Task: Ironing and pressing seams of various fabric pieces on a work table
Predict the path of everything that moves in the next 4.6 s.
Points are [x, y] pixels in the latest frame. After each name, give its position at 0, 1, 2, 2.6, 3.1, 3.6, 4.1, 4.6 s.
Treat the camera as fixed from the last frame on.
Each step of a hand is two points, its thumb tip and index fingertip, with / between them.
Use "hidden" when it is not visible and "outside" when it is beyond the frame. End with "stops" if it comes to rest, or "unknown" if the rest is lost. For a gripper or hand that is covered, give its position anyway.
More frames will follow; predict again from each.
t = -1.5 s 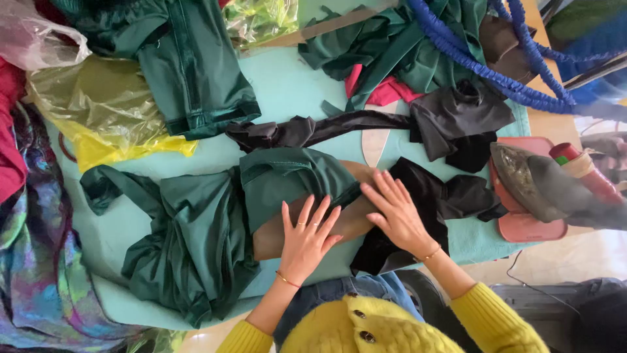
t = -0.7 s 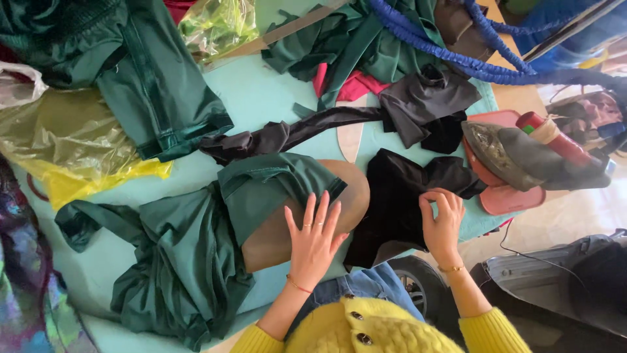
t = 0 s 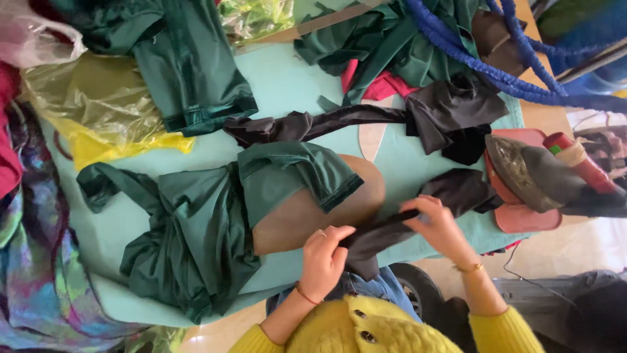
large black velvet pressing cloth: [407, 224] [382, 197] [382, 197] [382, 197] [382, 197] [393, 199] [446, 88] [378, 74]
steam iron with red handle and blue hose: [554, 175] [534, 175] [391, 221] [385, 217] [403, 224] [513, 227] [545, 210] [535, 202]
left hand: [336, 244]/[353, 231] [327, 201]/[330, 188] [311, 200]/[312, 191] [308, 198]/[308, 190] [322, 196]/[316, 186] [334, 193]/[332, 194] outside [351, 191]/[354, 177]
right hand: [407, 222]/[402, 211] [523, 168]/[546, 139] [374, 214]/[391, 196] [365, 207]/[386, 195] [385, 221]/[403, 205] [492, 217]/[505, 210] [539, 193]/[545, 194] [531, 193]/[540, 186]

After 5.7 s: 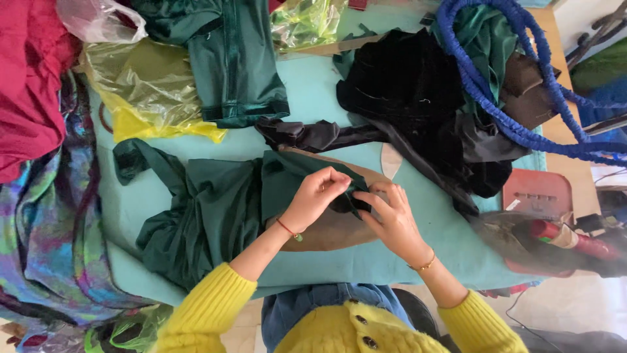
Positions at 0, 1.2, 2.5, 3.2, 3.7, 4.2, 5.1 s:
dark green velvet top: [235, 206] [224, 214] [270, 237] [232, 126] [242, 184] [252, 192] [294, 201]
left hand: [349, 183]/[348, 185] [355, 229]/[352, 204] [241, 263]/[220, 253] [95, 254]/[80, 258] [210, 188]/[204, 180] [255, 161]/[252, 163] [291, 210]/[293, 207]
right hand: [359, 211]/[356, 195] [400, 208]/[394, 199] [311, 198]/[312, 179] [398, 196]/[402, 174] [327, 200]/[318, 186] [348, 193]/[336, 189] [364, 223]/[365, 203]

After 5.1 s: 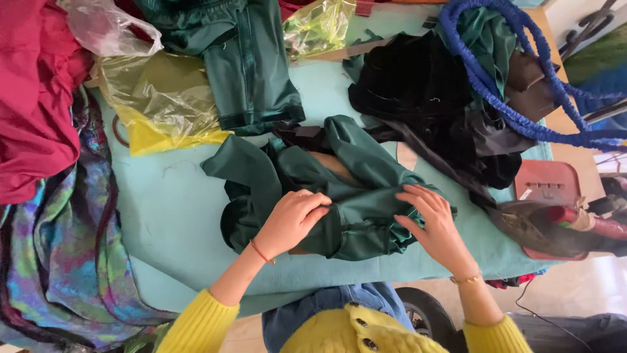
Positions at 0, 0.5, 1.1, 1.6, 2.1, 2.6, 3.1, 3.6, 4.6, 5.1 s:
dark green velvet top: [328, 201] [316, 208] [236, 258] [324, 218] [309, 211] [304, 210] [274, 201] stops
large black velvet pressing cloth: [411, 93] [411, 93] [411, 93] [411, 93] [411, 93] [411, 93] [411, 93] [411, 93] [505, 201] [411, 260]
left hand: [326, 210]/[327, 207] [220, 258]/[221, 242] [198, 168]/[173, 188] [415, 151]/[417, 156] [368, 179]/[359, 177] [406, 220]/[403, 197] [395, 205]/[391, 187] [411, 228]/[410, 195] [412, 166]/[449, 152] [355, 233]/[356, 223]
right hand: [398, 219]/[397, 199] [346, 255]/[342, 244] [338, 272]/[330, 274] [433, 257]/[430, 252] [413, 187]/[422, 189] [403, 189]/[394, 175] [393, 207]/[392, 178] [434, 169]/[443, 147] [614, 243]/[613, 236] [503, 230]/[494, 218]

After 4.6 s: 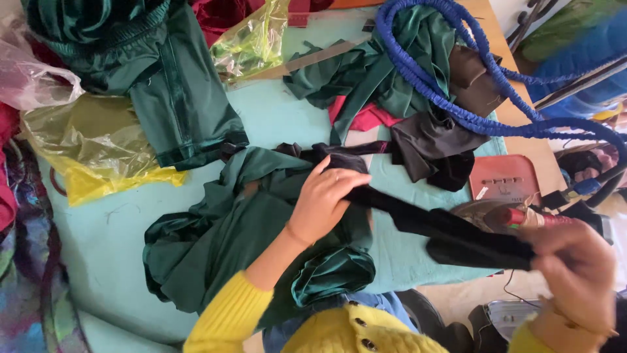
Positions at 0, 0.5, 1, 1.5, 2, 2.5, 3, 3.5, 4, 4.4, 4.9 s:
large black velvet pressing cloth: [431, 224] [348, 292] [326, 245] stops
steam iron with red handle and blue hose: [519, 221] [519, 221] [519, 221] [512, 227] [400, 216] [393, 222] [383, 208] [381, 203] [378, 205] [395, 227] [494, 224]
left hand: [337, 195]/[368, 180] [285, 272]/[289, 260] [366, 251]/[353, 213] [363, 267]/[348, 241] [361, 266]/[349, 245] [356, 267]/[348, 254] [351, 270]/[346, 261] [339, 273]/[335, 267] [326, 275]/[321, 266] [317, 270]/[314, 271] [317, 266]/[315, 271]
right hand: [539, 260]/[542, 249] [443, 246]/[434, 234] [396, 200]/[400, 179] [510, 233]/[526, 218] [382, 224]/[401, 207] [378, 231]/[400, 218] [368, 213]/[391, 201] [366, 208]/[388, 193] [363, 208]/[387, 196] [380, 233]/[402, 216] [486, 218]/[496, 193]

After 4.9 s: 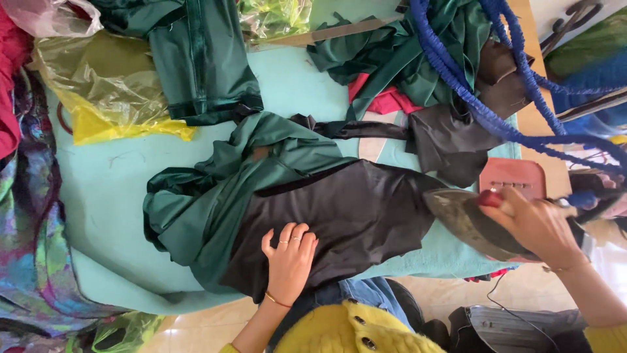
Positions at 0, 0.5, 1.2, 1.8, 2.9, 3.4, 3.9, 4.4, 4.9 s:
dark green velvet top: [223, 191] [223, 191] [223, 191] [256, 201] [254, 193] [250, 204] [255, 199] [187, 244] [250, 223]
large black velvet pressing cloth: [331, 221] [335, 223] [386, 231] [451, 50] stops
steam iron with red handle and blue hose: [495, 224] [521, 226] stops
left hand: [314, 238]/[311, 243] [302, 192]/[303, 198] [358, 246]/[356, 246] [335, 212]/[331, 210] [92, 149]/[93, 151] [265, 181]/[261, 178] [201, 211]/[184, 181] [6, 328]/[17, 315] [241, 119]/[246, 129]
right hand: [488, 216]/[503, 193] [515, 210]/[529, 181] [446, 205]/[412, 195] [363, 205]/[361, 183] [322, 198]/[331, 201] [300, 216]/[304, 192] [322, 183]/[316, 186] [238, 326]/[244, 311] [348, 293]/[341, 271]

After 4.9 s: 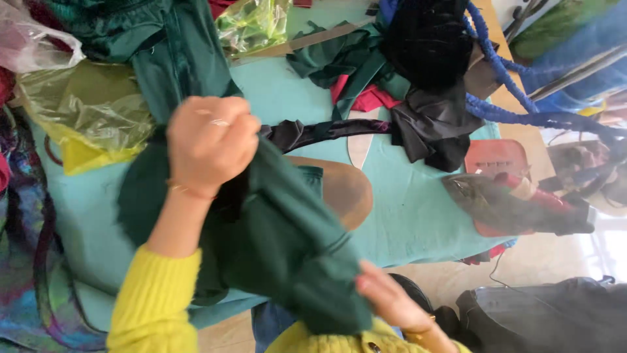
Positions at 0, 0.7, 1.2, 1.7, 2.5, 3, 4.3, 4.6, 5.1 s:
dark green velvet top: [255, 230] [257, 239] [268, 242] [283, 212] [276, 210] [276, 212] [280, 207] stops
small charcoal and black fabric scrap: [434, 126] [434, 126] [434, 126] [434, 126] [434, 126] [434, 126] [445, 122] [443, 119] [483, 153]
left hand: [244, 121]/[248, 132] [249, 197]/[227, 202] [250, 198]/[232, 194] [348, 163]/[355, 131] [325, 193]/[319, 192] [325, 181]/[326, 174] [370, 221]/[370, 193] [370, 217]/[368, 193] [440, 187]/[431, 138]
right hand: [359, 283]/[349, 263] [331, 251]/[332, 227] [329, 274]/[343, 276] [389, 242]/[393, 230] [376, 197]/[379, 198] [346, 159]/[354, 162] [387, 131]/[398, 116] [415, 128]/[425, 120] [553, 132]/[538, 141]

